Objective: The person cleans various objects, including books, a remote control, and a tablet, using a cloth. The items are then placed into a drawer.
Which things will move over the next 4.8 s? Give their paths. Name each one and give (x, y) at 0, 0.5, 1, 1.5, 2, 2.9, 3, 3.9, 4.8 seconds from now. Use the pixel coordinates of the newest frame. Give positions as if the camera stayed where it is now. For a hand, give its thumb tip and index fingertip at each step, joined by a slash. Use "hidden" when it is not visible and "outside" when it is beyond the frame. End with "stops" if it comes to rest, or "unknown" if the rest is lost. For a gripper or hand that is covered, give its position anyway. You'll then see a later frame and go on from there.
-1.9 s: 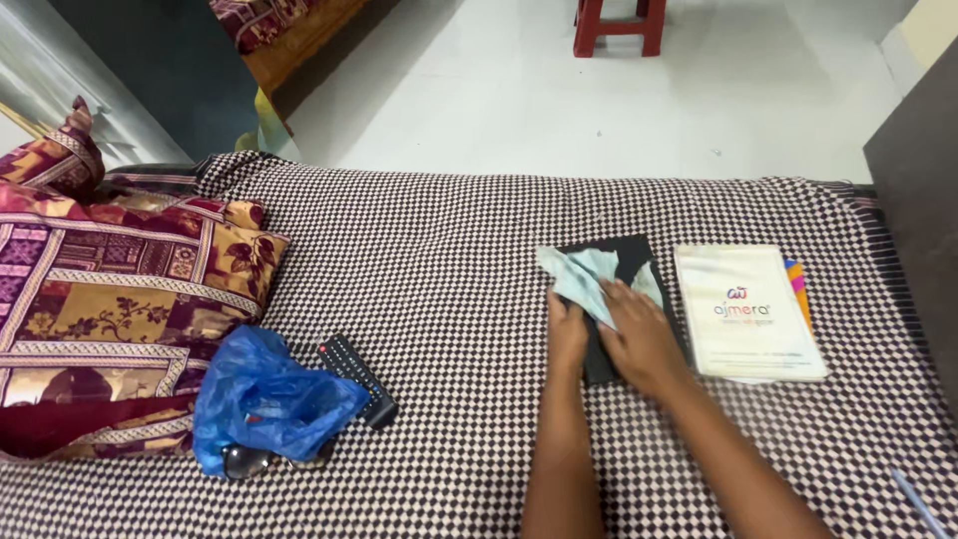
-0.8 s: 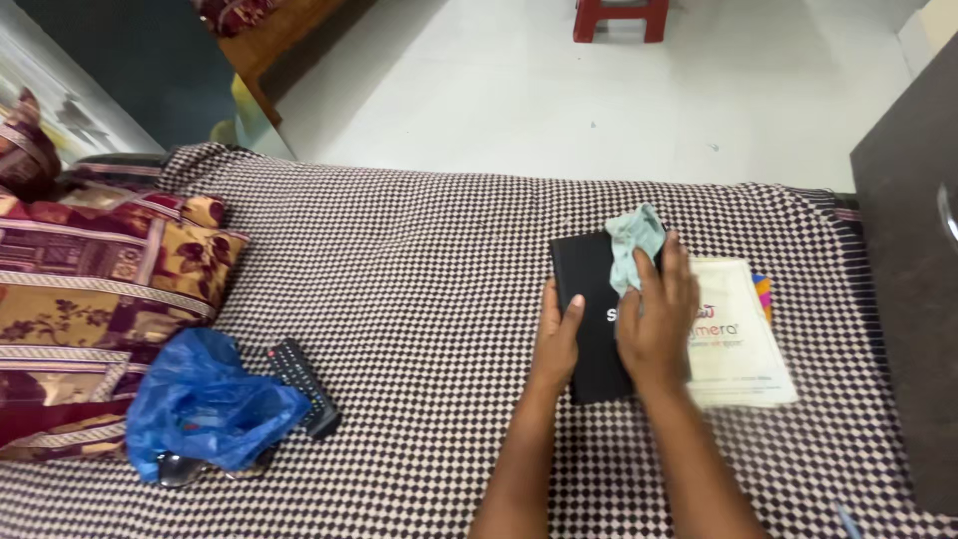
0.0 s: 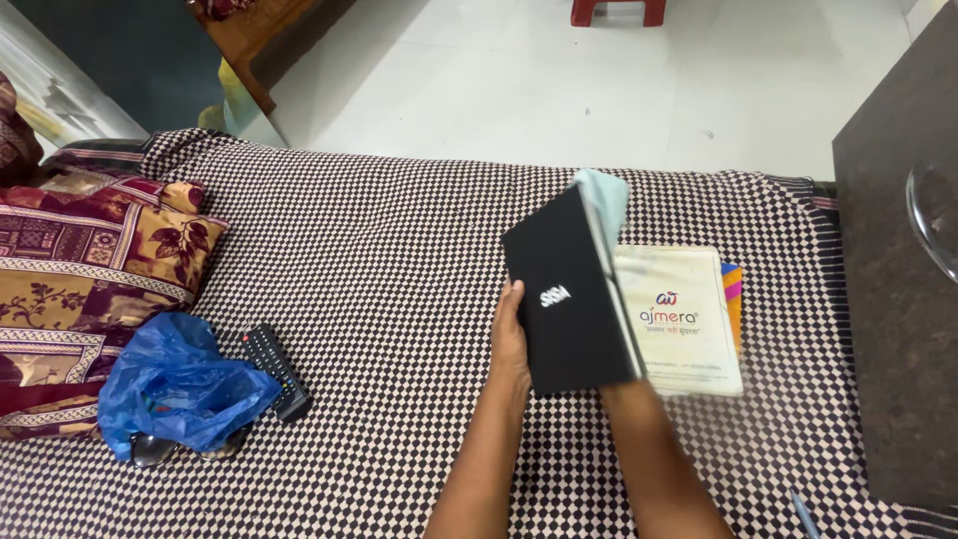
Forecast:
black SISA notebook: (569, 293) (535, 279) (529, 268) (559, 290) (544, 282) (526, 291) (527, 288) (531, 347) (605, 254)
light blue cloth: (605, 207) (603, 344) (585, 397) (585, 397) (585, 397) (585, 397) (585, 397) (585, 397) (570, 336)
white ajmera booklet: (674, 319) (674, 319) (674, 319) (676, 315) (670, 307) (593, 314) (594, 313) (593, 378) (631, 343)
colorful orange and blue notebook: (732, 296) (732, 296) (732, 296) (732, 296) (732, 296) (732, 296) (698, 307) (586, 308) (671, 274)
left hand: (517, 282)/(530, 267) (493, 277)/(486, 260) (499, 278)/(475, 259) (535, 287)/(515, 265) (519, 282)/(510, 263) (549, 294)/(547, 281) (549, 293)/(548, 283) (525, 281)/(544, 278) (594, 368)/(582, 295)
right hand: (571, 297)/(563, 279) (596, 348)/(594, 342) (667, 318)/(747, 294) (656, 320)/(718, 303) (698, 293)/(704, 279) (655, 305)/(686, 285) (693, 308)/(754, 284) (604, 308)/(628, 299) (696, 260)/(692, 254)

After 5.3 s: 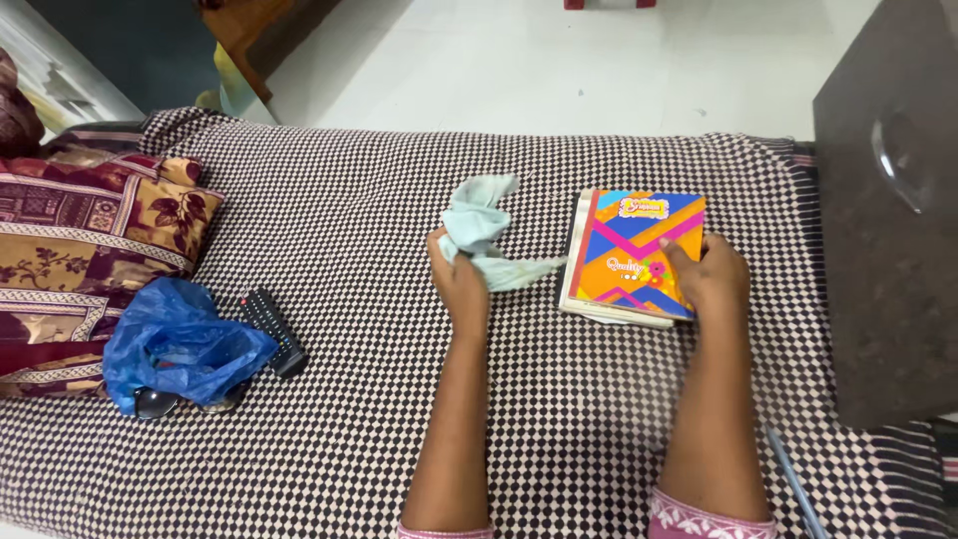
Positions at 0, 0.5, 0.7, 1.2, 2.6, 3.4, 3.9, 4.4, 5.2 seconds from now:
light blue cloth: (482, 232) (614, 255) (612, 246) (557, 231) (558, 208) (573, 225) (622, 217) (625, 329) outside
colorful orange and blue notebook: (641, 255) (662, 321) (649, 321) (582, 253) (597, 240) (528, 227) (556, 221) (534, 231) outside
left hand: (465, 252)/(463, 227) (587, 240)/(583, 196) (548, 223)/(521, 197) (562, 268)/(569, 238) (566, 254)/(598, 249) (502, 253)/(533, 235) (520, 241)/(554, 226) (495, 241)/(515, 233) outside
right hand: (665, 244)/(691, 254) (663, 253)/(649, 253) (671, 253)/(654, 242) (576, 295)/(576, 252) (579, 273)/(575, 230) (591, 277)/(594, 233) (646, 253)/(658, 218) (634, 320)/(641, 270) outside

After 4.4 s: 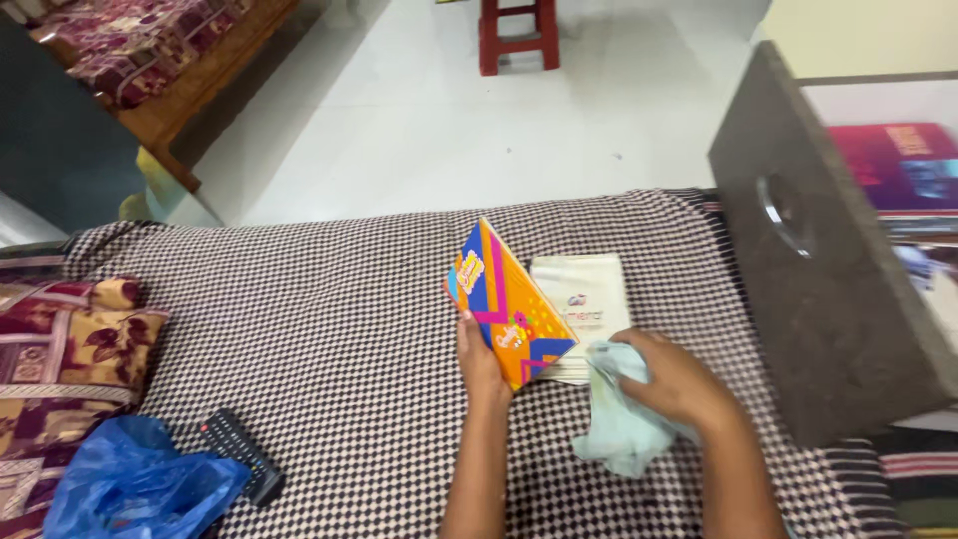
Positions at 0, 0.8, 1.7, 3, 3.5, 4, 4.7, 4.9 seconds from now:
black SISA notebook: hidden hidden hidden hidden outside (949, 156) outside outside
light blue cloth: (621, 407) (774, 404) stops
white ajmera booklet: (582, 311) (582, 311) (582, 311) (820, 200) outside (919, 133) (946, 128) (937, 143)
colorful orange and blue notebook: (506, 307) outside outside stops
left hand: (465, 315)/(482, 302) outside (724, 241)/(696, 209) (722, 172)/(727, 163) (911, 235)/(854, 157) (893, 246)/(845, 158) (904, 245)/(852, 158) (903, 244)/(849, 157)
right hand: (618, 379)/(614, 327) outside (936, 245)/(907, 222) (957, 165)/(853, 163) outside (929, 132)/(903, 141) outside outside

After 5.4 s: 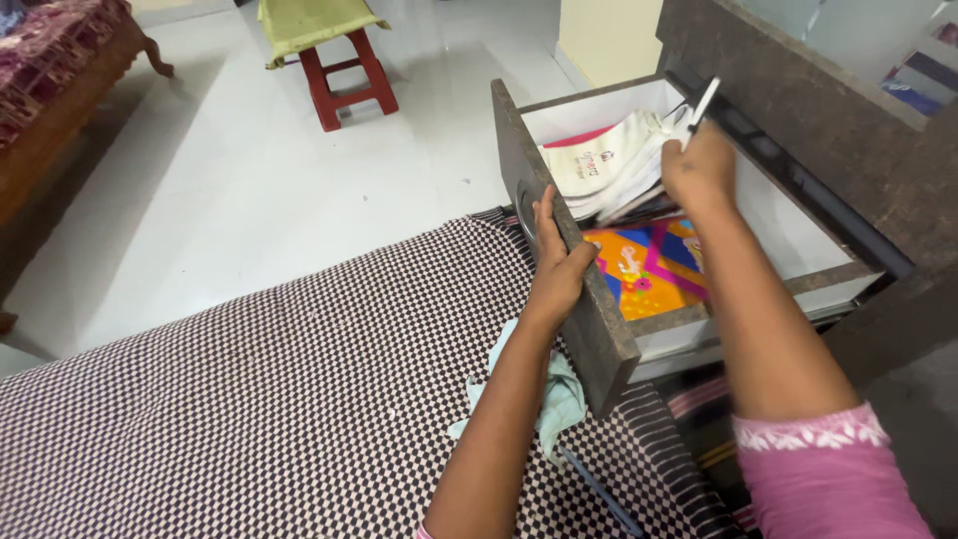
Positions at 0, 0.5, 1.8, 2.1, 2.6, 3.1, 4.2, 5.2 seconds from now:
black SISA notebook: (686, 142) (656, 138) (832, 157) (832, 137) (406, 262) (383, 328) stops
light blue cloth: (554, 397) (554, 397) (554, 397) (554, 397) (554, 397) (554, 397) (504, 390) (413, 385)
white ajmera booklet: (611, 165) (620, 230) (663, 312) (631, 183) (315, 365) (359, 377) (424, 357) (425, 350)
left hand: (593, 249)/(548, 189) (553, 244)/(546, 212) (640, 251)/(645, 251) (579, 160)/(554, 131) (297, 362)/(284, 356) (326, 385)/(292, 345) (401, 367)/(382, 343) (387, 369)/(374, 336)
right hand: (675, 138)/(692, 131) (651, 177)/(678, 105) (933, 189)/(927, 171) (939, 195)/(905, 163) (463, 280)/(477, 262) (410, 398)/(401, 334) (519, 366)/(511, 348) (434, 383)/(407, 371)

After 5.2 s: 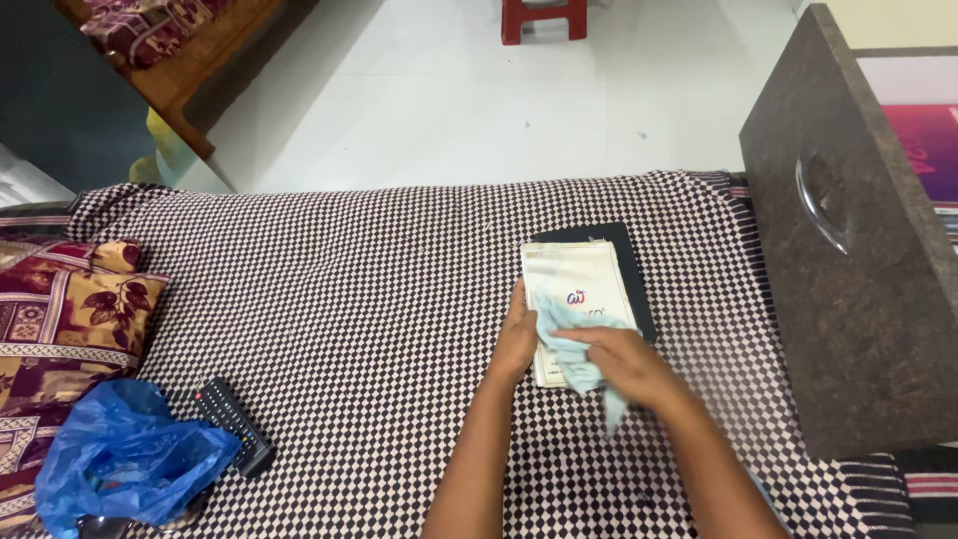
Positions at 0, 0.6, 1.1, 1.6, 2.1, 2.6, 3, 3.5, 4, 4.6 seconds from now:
light blue cloth: (581, 344) (533, 266) (556, 293) (638, 216) (650, 313) (589, 279) (581, 239) (581, 229) (624, 254) (604, 281)
white ajmera booklet: (579, 307) (587, 316) (581, 313) (633, 318) (579, 291) (576, 306) (568, 307) (568, 308) (575, 295) (562, 246)
left hand: (533, 314)/(525, 276) (533, 308)/(526, 277) (526, 302)/(523, 273) (568, 302)/(573, 281) (537, 291)/(519, 269) (547, 302)/(524, 269) (548, 302)/(521, 270) (547, 302)/(520, 269) (543, 296)/(522, 264) (536, 296)/(534, 263)
right hand: (590, 347)/(561, 325) (538, 303)/(524, 272) (546, 343)/(546, 299) (644, 281)/(611, 264) (619, 309)/(618, 291) (567, 330)/(576, 291) (568, 279)/(581, 243) (573, 264)/(577, 230) (615, 293)/(624, 269) (584, 327)/(601, 308)

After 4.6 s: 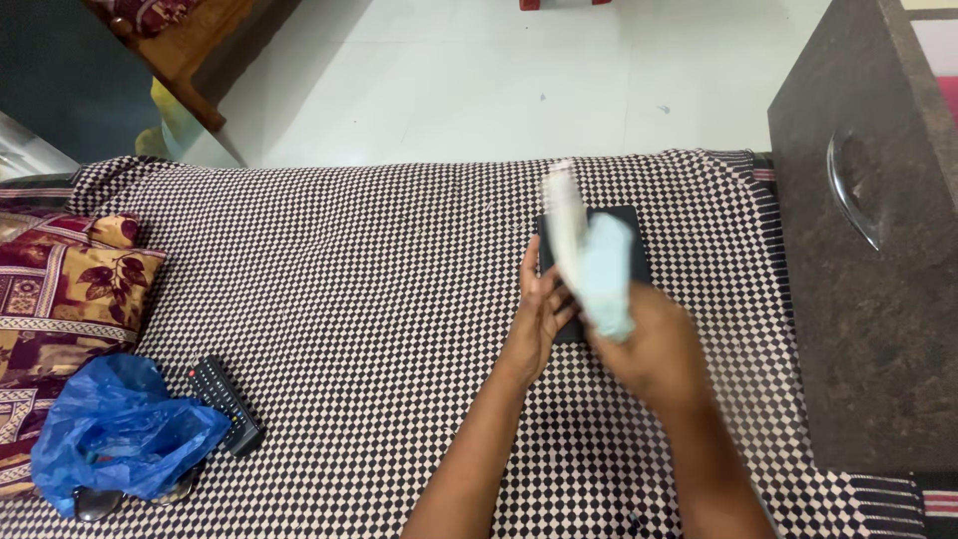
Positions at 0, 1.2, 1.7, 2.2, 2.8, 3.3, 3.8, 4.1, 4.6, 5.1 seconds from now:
light blue cloth: (606, 273) (560, 253) (526, 289) (696, 281) (697, 276) (610, 284) (619, 285) (617, 272) (641, 263) (561, 290)
white ajmera booklet: (566, 232) (580, 307) (531, 273) (602, 240) (587, 292) (590, 305) (593, 307) (625, 322) (613, 328) (554, 274)
left hand: (535, 285)/(537, 248) (543, 299)/(558, 279) (482, 281)/(511, 251) (525, 266)/(537, 256) (544, 286)/(533, 259) (557, 300)/(535, 255) (559, 303)/(542, 255) (583, 314)/(579, 268) (575, 313)/(569, 268) (516, 285)/(493, 253)
right hand: (584, 321)/(604, 300) (563, 311)/(558, 272) (561, 343)/(536, 285) (657, 268)/(662, 245) (720, 269)/(701, 250) (600, 298)/(636, 252) (626, 296)/(628, 262) (600, 286)/(619, 246) (625, 273)/(643, 232) (555, 321)/(544, 284)

